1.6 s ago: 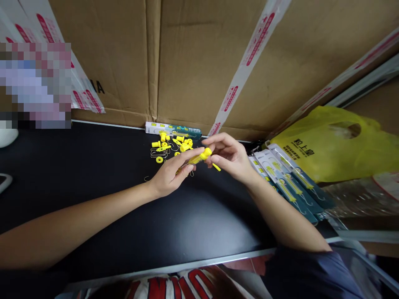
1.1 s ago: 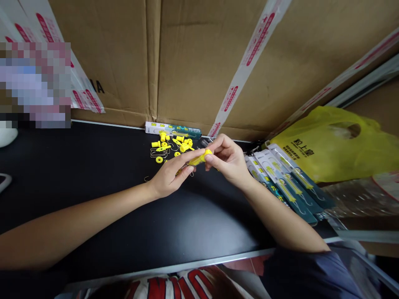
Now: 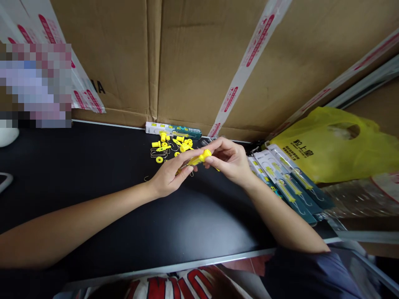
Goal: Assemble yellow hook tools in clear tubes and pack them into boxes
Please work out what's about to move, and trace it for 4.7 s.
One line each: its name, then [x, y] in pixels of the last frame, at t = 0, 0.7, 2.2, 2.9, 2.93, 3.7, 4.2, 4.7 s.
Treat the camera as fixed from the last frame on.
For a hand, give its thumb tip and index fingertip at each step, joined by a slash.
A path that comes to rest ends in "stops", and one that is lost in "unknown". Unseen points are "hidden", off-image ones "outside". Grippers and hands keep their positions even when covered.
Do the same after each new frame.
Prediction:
clear tube spring scale with yellow ends: [191, 163] [189, 166] [189, 167] [186, 174] [186, 174] [181, 184] [178, 188] [186, 180]
left hand: [192, 171]/[201, 152] [192, 171]/[204, 155] [195, 169]/[206, 150] [202, 172]/[201, 175] [202, 172]/[201, 175] [205, 172]/[203, 174] [204, 171]/[199, 178] [204, 174]/[197, 181]
right hand: [205, 161]/[205, 154] [206, 163]/[209, 159] [207, 158]/[208, 154] [207, 167]/[209, 167] [207, 167]/[209, 167] [207, 164]/[208, 167] [206, 165]/[205, 168] [210, 164]/[209, 165]

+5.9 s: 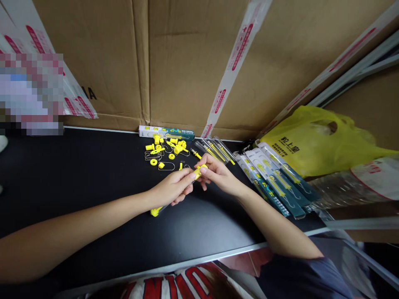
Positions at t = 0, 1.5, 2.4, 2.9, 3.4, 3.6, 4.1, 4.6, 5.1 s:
clear tube spring scale with yellow ends: [177, 192] [165, 161] [166, 162] [168, 167] stops
U-shaped metal wire loop: [167, 166] [167, 166] [167, 166] [167, 166] [176, 182] [176, 183] [186, 185] [185, 180] [193, 168]
small round yellow cap: [161, 165] [181, 164] [193, 165] [192, 163] [188, 162] stops
left hand: [198, 174]/[196, 184] [173, 139]/[182, 144] [176, 141]/[183, 148] [182, 147]/[187, 154] [182, 149]/[188, 156] [182, 149]/[187, 156] [183, 151]/[187, 159] [181, 149]/[184, 156] [184, 165]/[184, 161]
right hand: [201, 169]/[200, 169] [177, 193]/[171, 172] [194, 168]/[192, 166] [193, 165]/[192, 162] [182, 187]/[181, 182] [184, 192]/[185, 192] [194, 193]/[194, 194] [197, 186]/[196, 186] [198, 173]/[202, 173]

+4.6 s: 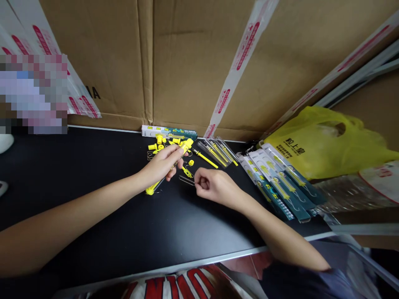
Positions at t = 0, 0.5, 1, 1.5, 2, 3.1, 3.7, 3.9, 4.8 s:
clear tube spring scale with yellow ends: [170, 167] [171, 168] [172, 169] [176, 175] [173, 179] [168, 191] [168, 194] [171, 189] [171, 197]
U-shaped metal wire loop: [188, 180] [196, 169] [192, 174] [190, 173] [193, 171] [196, 178] [196, 179] [203, 170] [203, 169]
left hand: [184, 149]/[187, 156] [187, 165]/[186, 161] [188, 166]/[188, 162] [194, 173]/[191, 171] [191, 165]/[192, 169] [193, 177]/[187, 184] [194, 177]/[190, 184] [191, 170]/[187, 178] [190, 170]/[186, 185]
right hand: [200, 187]/[198, 186] [201, 173]/[205, 174] [197, 180]/[200, 180] [193, 173]/[194, 185] [197, 170]/[195, 175] [195, 175]/[194, 176] [196, 180]/[194, 175] [194, 172]/[202, 167] [194, 175]/[200, 183]

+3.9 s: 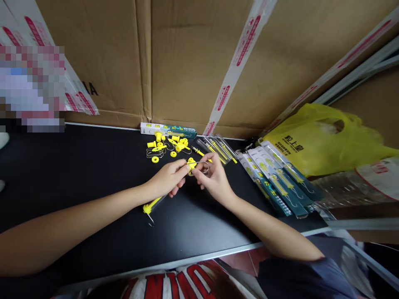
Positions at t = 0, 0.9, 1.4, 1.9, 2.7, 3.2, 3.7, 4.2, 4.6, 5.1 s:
clear tube spring scale with yellow ends: [170, 186] [171, 194] [170, 192] [172, 191] [173, 189] [184, 175] [194, 171] [215, 165] [217, 169] [219, 173]
U-shaped metal wire loop: [202, 167] [202, 166] [198, 159] [199, 161] [200, 158] [197, 166] [206, 160] [217, 146] [220, 153] [224, 162]
left hand: [190, 167]/[186, 176] [189, 168]/[185, 182] [189, 169]/[188, 187] [190, 166]/[191, 179] [191, 166]/[188, 179] [195, 176]/[195, 166] [193, 164]/[194, 159] [207, 186]/[207, 182] [209, 195]/[210, 190] [213, 206]/[211, 197]
right hand: [193, 170]/[201, 165] [193, 172]/[199, 180] [196, 168]/[200, 177] [198, 164]/[199, 172] [195, 170]/[200, 172] [193, 177]/[195, 166] [209, 158]/[202, 155] [228, 137]/[215, 142] [229, 137]/[218, 148] [235, 136]/[222, 152]

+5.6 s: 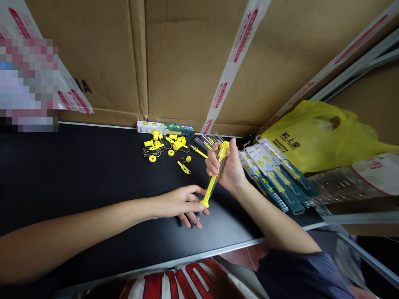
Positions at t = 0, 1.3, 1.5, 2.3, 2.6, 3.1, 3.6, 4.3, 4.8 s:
clear tube spring scale with yellow ends: [215, 174] [213, 164] [213, 163] [216, 167] [215, 166] [218, 164] [224, 159] [219, 165] [217, 168]
U-shaped metal wire loop: [222, 160] [225, 146] [225, 145] [225, 155] [225, 155] [228, 155] [234, 148] [227, 151] [225, 154]
left hand: [212, 207]/[208, 200] [211, 196]/[209, 200] [210, 194]/[207, 199] [209, 191]/[203, 181] [198, 198]/[202, 171] [198, 193]/[197, 183] [211, 213]/[200, 215] [213, 216]/[196, 219] [213, 233]/[198, 232]
right hand: [240, 134]/[218, 151] [210, 170]/[207, 166] [208, 169]/[207, 165] [234, 133]/[222, 149] [236, 133]/[222, 147] [236, 132]/[225, 144] [242, 125]/[230, 137] [238, 128]/[225, 140] [237, 128]/[224, 141]

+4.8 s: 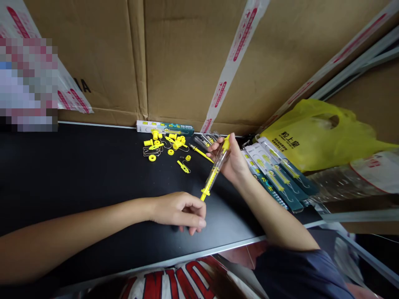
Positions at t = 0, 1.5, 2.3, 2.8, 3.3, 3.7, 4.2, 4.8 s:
clear tube spring scale with yellow ends: [216, 167] [184, 178] [180, 156] [161, 171] [160, 180] [160, 186] stops
U-shaped metal wire loop: [224, 153] [199, 170] [193, 146] [173, 159] [174, 165] [176, 175] stops
long white and teal box: [271, 179] [266, 172] [242, 182] [210, 187] [218, 189] [222, 189] [221, 192] [222, 197]
left hand: [212, 231]/[197, 230] [195, 176]/[196, 168] [192, 156]/[192, 149] [176, 167]/[174, 167] [178, 172]/[175, 173] [178, 180]/[175, 181] stops
right hand: [236, 127]/[223, 139] [250, 151]/[259, 145] [219, 170]/[220, 166] [183, 189]/[183, 175] [180, 183]/[183, 179] [185, 183]/[186, 181] [182, 197]/[187, 182] [180, 198]/[190, 183]

